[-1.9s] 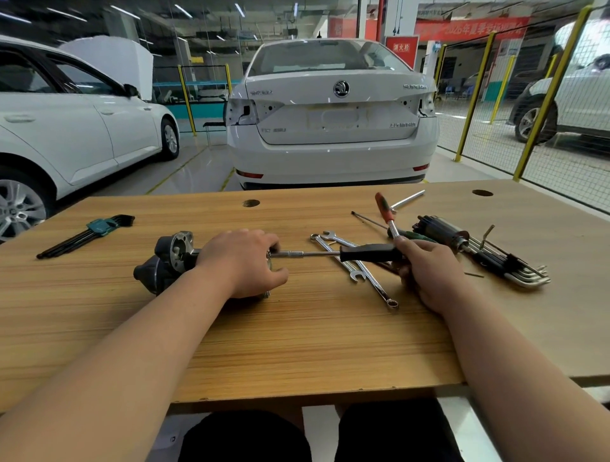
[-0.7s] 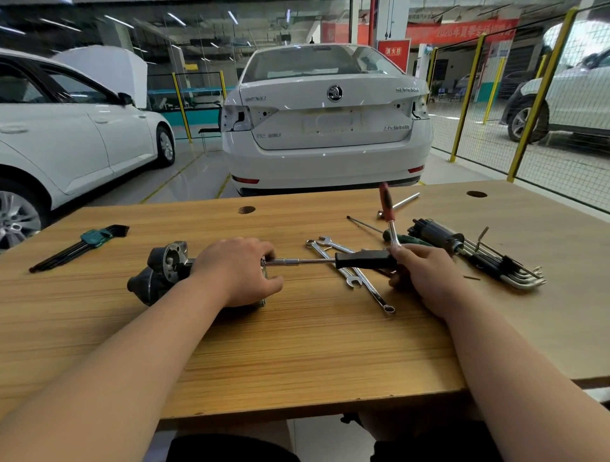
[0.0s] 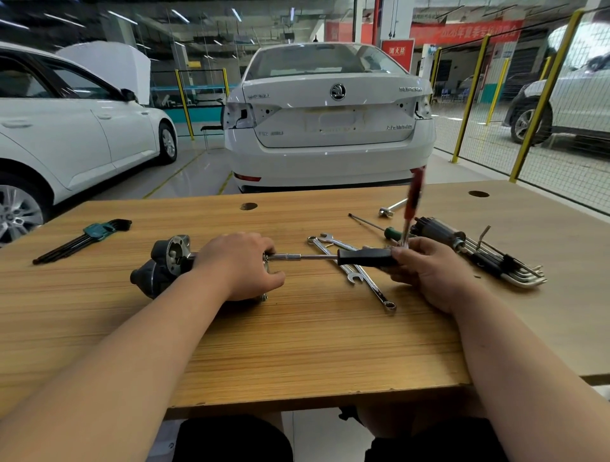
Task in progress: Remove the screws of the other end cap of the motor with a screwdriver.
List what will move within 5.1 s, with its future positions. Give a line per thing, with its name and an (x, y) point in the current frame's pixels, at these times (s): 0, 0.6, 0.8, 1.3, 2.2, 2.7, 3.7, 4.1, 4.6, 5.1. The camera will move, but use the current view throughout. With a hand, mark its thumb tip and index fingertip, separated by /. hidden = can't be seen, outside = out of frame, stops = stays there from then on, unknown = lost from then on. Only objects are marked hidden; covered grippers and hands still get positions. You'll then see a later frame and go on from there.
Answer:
right hand: (390, 250)/(388, 248) (392, 250)/(388, 241) (395, 262)/(386, 238) (394, 245)/(385, 246) (392, 260)/(386, 238) (391, 260)/(387, 244) (395, 261)/(387, 241) (394, 260)/(388, 241) (395, 237)/(385, 254) (392, 258)/(386, 239)

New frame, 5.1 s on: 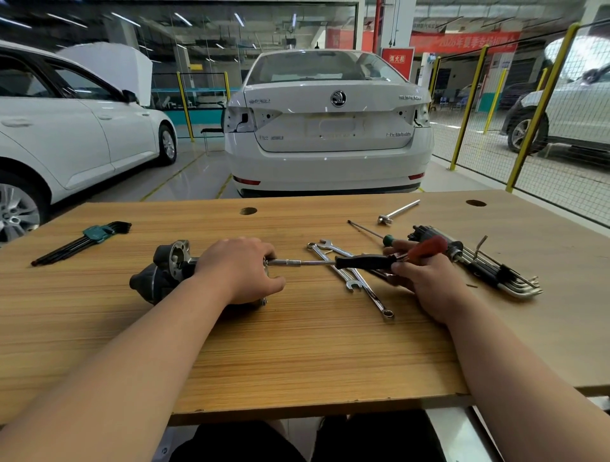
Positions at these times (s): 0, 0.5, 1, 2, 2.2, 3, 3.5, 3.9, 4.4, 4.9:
grey starter motor: (189, 274) (189, 274) (201, 239) (211, 241) (209, 242) (222, 236) stops
black socket screwdriver with red ratchet handle: (368, 262) (369, 263) (349, 227) (362, 241) (362, 239) (368, 239) stops
left hand: (289, 275)/(277, 253) (289, 273)/(278, 256) (283, 238)/(275, 229) (290, 245)/(283, 236) (290, 248)/(284, 235) (300, 242)/(293, 226) (301, 242)/(295, 231) (300, 244)/(292, 235) stops
right hand: (390, 266)/(385, 247) (393, 247)/(385, 253) (358, 208)/(356, 223) (372, 217)/(368, 232) (368, 225)/(364, 226) (377, 224)/(373, 214) (379, 223)/(376, 219) (378, 229)/(375, 219) (381, 216)/(374, 224) (373, 235)/(373, 224)

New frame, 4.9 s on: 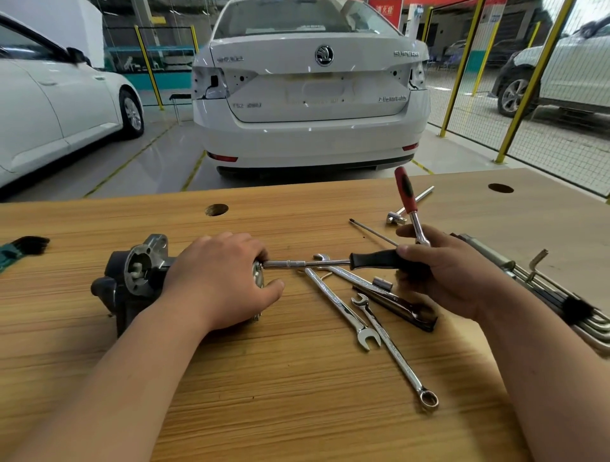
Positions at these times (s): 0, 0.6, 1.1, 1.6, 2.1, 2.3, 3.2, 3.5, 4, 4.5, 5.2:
left hand: (290, 279)/(273, 260) (291, 280)/(273, 257) (291, 281)/(273, 256) (291, 281)/(270, 259) (285, 290)/(266, 247) (277, 281)/(269, 251) (271, 286)/(266, 251) (275, 283)/(269, 250) (278, 277)/(272, 248) (279, 274)/(273, 249) (276, 270)/(274, 253)
right hand: (393, 256)/(389, 236) (396, 235)/(393, 249) (393, 237)/(388, 230) (393, 240)/(395, 223) (398, 227)/(393, 223) (391, 242)/(392, 218) (390, 243)/(388, 211) (401, 225)/(392, 219) (401, 255)/(396, 214) (399, 230)/(395, 242) (400, 253)/(392, 235)

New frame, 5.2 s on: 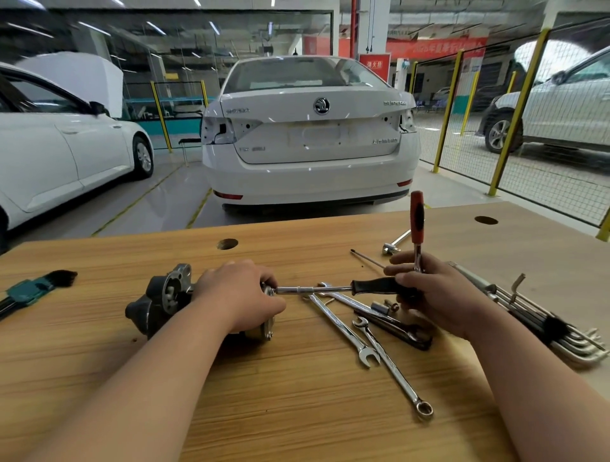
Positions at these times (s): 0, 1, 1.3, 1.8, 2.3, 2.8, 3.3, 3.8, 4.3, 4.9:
grey starter motor: (189, 305) (190, 303) (186, 307) (187, 314) (185, 318) stops
left hand: (284, 295)/(281, 281) (281, 279)/(280, 290) (282, 278)/(282, 284) (293, 300)/(280, 283) (289, 287)/(278, 284) stops
right hand: (394, 279)/(386, 263) (400, 278)/(391, 265) (402, 255)/(393, 272) (400, 263)/(394, 282) (390, 273)/(390, 282) (391, 277)/(388, 259) (399, 253)/(392, 258) (396, 252)/(385, 268) (397, 267)/(388, 280) (390, 272)/(384, 264)

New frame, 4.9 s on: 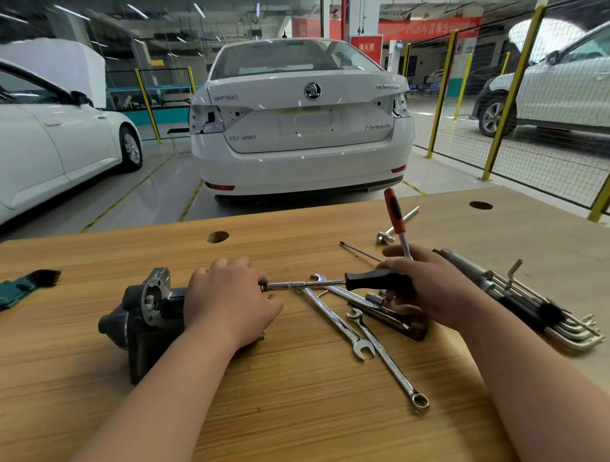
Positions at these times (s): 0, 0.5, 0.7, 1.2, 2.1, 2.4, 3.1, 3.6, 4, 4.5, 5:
grey starter motor: (173, 318) (174, 317) (175, 316) (175, 315) (172, 308) (173, 312) (174, 312) (203, 316) (204, 314) (172, 308) (172, 310)
black socket screwdriver with red ratchet handle: (379, 279) (378, 273) (377, 275) (382, 271) (378, 270) (377, 271) (387, 271) (387, 264) (387, 267) (384, 273) (379, 277)
left hand: (283, 284)/(274, 269) (280, 281)/(270, 276) (280, 287)/(268, 271) (281, 284)/(271, 276) (285, 298)/(270, 278) (279, 292)/(269, 286) (281, 286)/(271, 280) (273, 275)/(266, 292) (282, 298)/(271, 278) (280, 297)/(271, 278) (281, 295)/(275, 275)
right hand: (384, 261)/(378, 254) (384, 269)/(378, 245) (381, 265)/(380, 245) (401, 242)/(386, 253) (399, 256)/(383, 239) (403, 269)/(383, 250) (390, 255)/(391, 258) (395, 246)/(393, 248) (395, 250)/(392, 253) (389, 258)/(392, 264) (384, 263)/(383, 268)

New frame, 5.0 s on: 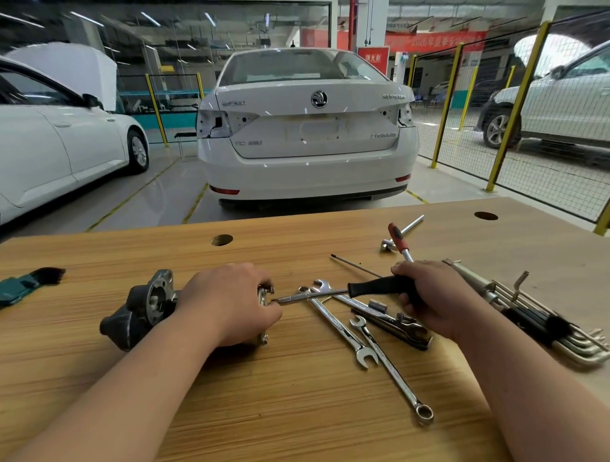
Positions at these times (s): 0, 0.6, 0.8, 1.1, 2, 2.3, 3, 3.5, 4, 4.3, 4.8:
right hand: (389, 270)/(388, 275) (394, 266)/(396, 273) (395, 266)/(395, 272) (394, 265)/(395, 272) (396, 266)/(398, 271) (396, 266)/(398, 272) (397, 264)/(400, 293) (390, 264)/(389, 282) (391, 282)/(387, 264) (389, 277)/(384, 271) (387, 257)/(388, 278)

